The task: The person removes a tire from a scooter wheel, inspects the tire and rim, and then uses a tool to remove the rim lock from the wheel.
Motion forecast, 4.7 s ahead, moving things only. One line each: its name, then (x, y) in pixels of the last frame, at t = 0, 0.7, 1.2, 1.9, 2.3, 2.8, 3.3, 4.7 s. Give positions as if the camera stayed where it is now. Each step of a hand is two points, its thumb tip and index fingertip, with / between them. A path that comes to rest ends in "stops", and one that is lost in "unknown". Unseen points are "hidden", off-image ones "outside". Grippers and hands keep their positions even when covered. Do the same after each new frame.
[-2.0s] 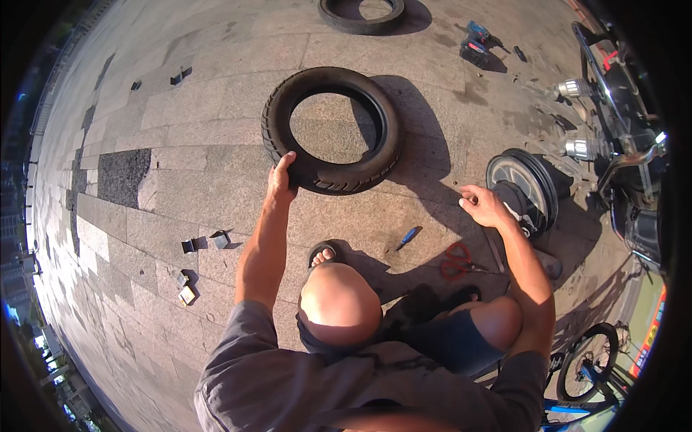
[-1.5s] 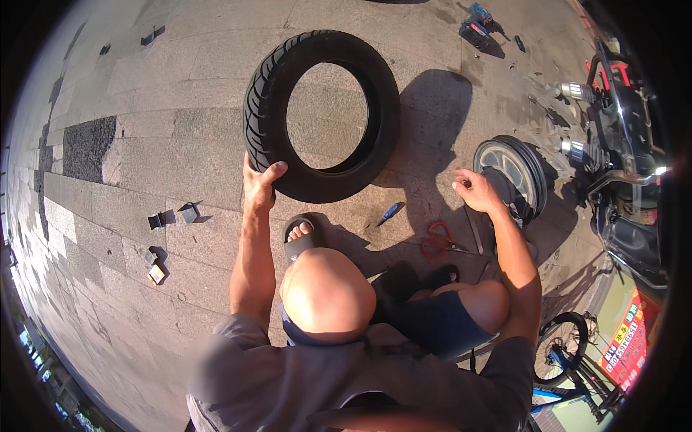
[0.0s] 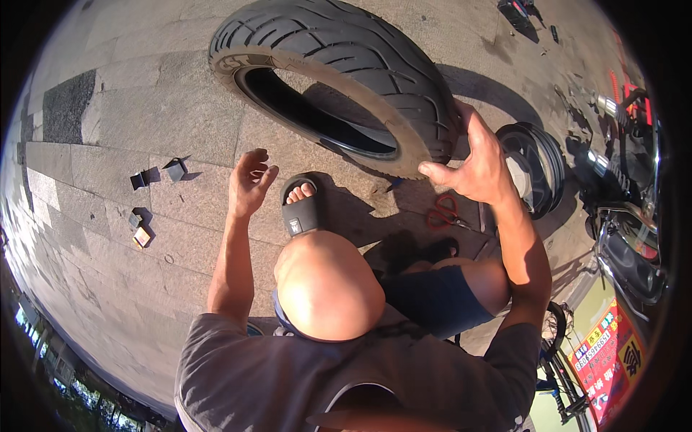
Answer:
black treaded scooter tire: (333, 89) (288, 64) (318, 124) (313, 40) (349, 69) (348, 132) (406, 123) (450, 154)
left hand: (276, 170)/(265, 152) (337, 160)/(303, 89) (247, 146)/(290, 103) (329, 92)/(314, 48) (392, 177)/(379, 101) (252, 76)/(314, 73) (438, 104)/(434, 79) (449, 190)/(441, 132)
right hand: (427, 163)/(447, 100) (380, 156)/(374, 98) (392, 206)/(393, 97) (406, 151)/(423, 82) (421, 140)/(417, 66) (450, 184)/(409, 112) (499, 176)/(464, 123) (483, 177)/(489, 122)

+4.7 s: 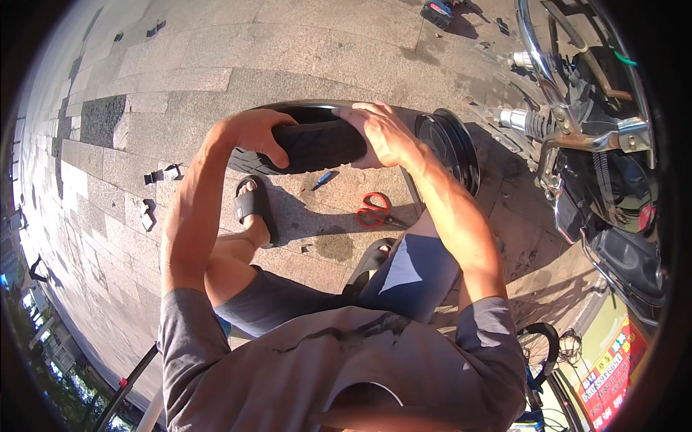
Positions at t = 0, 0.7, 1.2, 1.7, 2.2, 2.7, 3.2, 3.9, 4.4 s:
black treaded scooter tire: (297, 138) (290, 97) (300, 114) (292, 153) (303, 157) (317, 166) (321, 163) (323, 166) (322, 159)
left hand: (281, 159)/(292, 125) (304, 181)/(288, 162) (290, 160)/(271, 150) (300, 175)/(286, 160) (333, 198)/(304, 173) (352, 233)/(315, 190) (353, 239)/(319, 195) (351, 241)/(320, 197) (355, 227)/(321, 190)
right hand: (357, 159)/(338, 109) (334, 144)/(340, 102) (348, 173)/(356, 125) (387, 178)/(387, 148) (388, 166)/(388, 146) (379, 166)/(378, 146) (372, 166)/(375, 146) stops

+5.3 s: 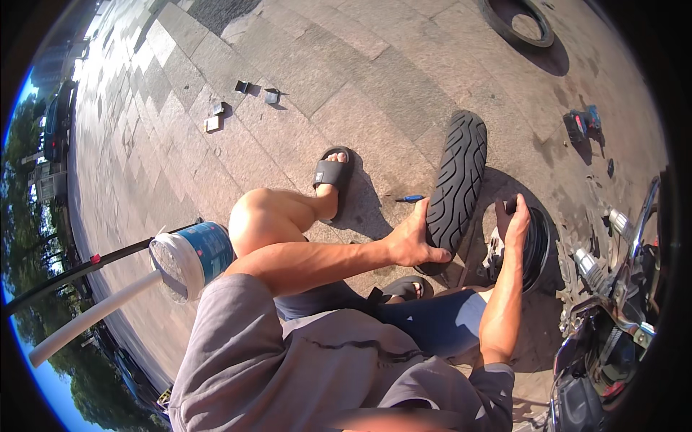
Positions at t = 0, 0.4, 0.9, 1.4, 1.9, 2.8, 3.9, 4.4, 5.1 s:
black treaded scooter tire: (456, 189) (458, 192) (457, 193) (453, 192) (452, 194) (458, 183) (441, 165) (441, 146) (423, 136)
metal tire lever: (466, 270) (466, 270) (466, 270) (466, 270) (466, 270) (466, 270) hidden hidden (449, 283)
left hand: (448, 258)/(434, 199) (447, 264)/(436, 204) (448, 264)/(437, 202) (453, 255)/(428, 203) (449, 258)/(429, 201) (470, 213)/(459, 185) (449, 158)/(443, 158) (480, 132)/(467, 139) (457, 116)/(449, 121)
right hand: (499, 200)/(509, 203) (496, 203)/(507, 193) (493, 203)/(502, 191) (487, 203)/(496, 190) (485, 203)/(494, 191) (509, 265)/(543, 257) (450, 281)/(461, 278) (448, 214)/(460, 208) (439, 272)/(447, 271)

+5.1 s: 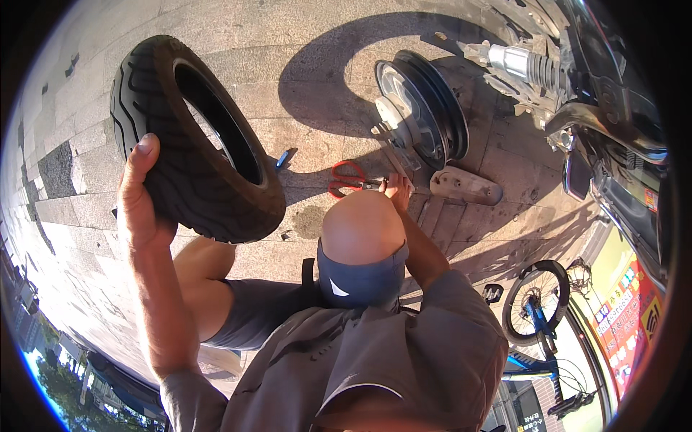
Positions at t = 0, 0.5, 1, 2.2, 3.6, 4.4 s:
black treaded scooter tire: (198, 140) (223, 125) (269, 105) (268, 106) (247, 100) (247, 100)
scooter wheel rim with hub motor and brake plate: (422, 111) (422, 111) (422, 111) (414, 107) (411, 100) (407, 92)
metal tire lever: (396, 189) hidden hidden (415, 231) stops
left hand: (143, 143)/(173, 127) (174, 117)/(203, 108) (251, 67)/(268, 73) (230, 84)/(220, 85) (362, 112)/(370, 126) (366, 105)/(373, 119)
right hand: (382, 183)/(388, 175) (388, 207)/(391, 199) (400, 204)/(405, 196) (427, 128)/(457, 98) (425, 113)/(454, 89) (420, 100)/(453, 76)

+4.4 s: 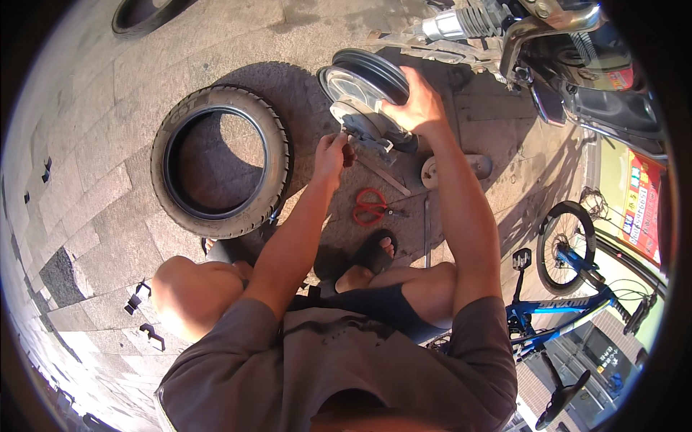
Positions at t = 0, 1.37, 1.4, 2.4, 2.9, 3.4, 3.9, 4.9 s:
left hand: (335, 129)/(346, 140) (337, 134)/(343, 141) (337, 134)/(344, 143) (351, 132)/(351, 134) (354, 132)/(349, 133) (363, 131)/(370, 142) (394, 136)/(401, 146) (346, 114)/(362, 120)

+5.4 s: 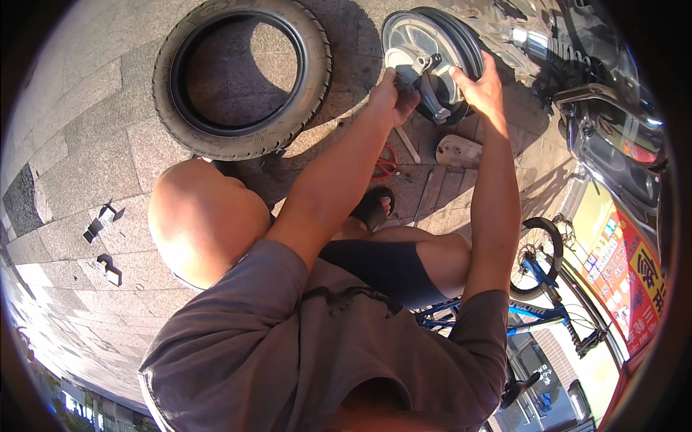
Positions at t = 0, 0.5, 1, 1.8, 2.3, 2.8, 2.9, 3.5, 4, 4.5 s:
left hand: (388, 69)/(404, 77) (383, 69)/(397, 81) (390, 70)/(399, 76) (403, 39)/(420, 77) (440, 88)/(444, 100) (444, 100)/(439, 103) (444, 99)/(439, 109) (457, 73)/(459, 85) (429, 78)/(432, 93) (409, 81)/(411, 90)
right hand: (451, 67)/(479, 51) (450, 64)/(478, 47) (449, 61)/(476, 46) (448, 61)/(479, 47) (454, 71)/(479, 53) (454, 73)/(478, 56) (456, 75)/(480, 58) (454, 53)/(477, 39) stops

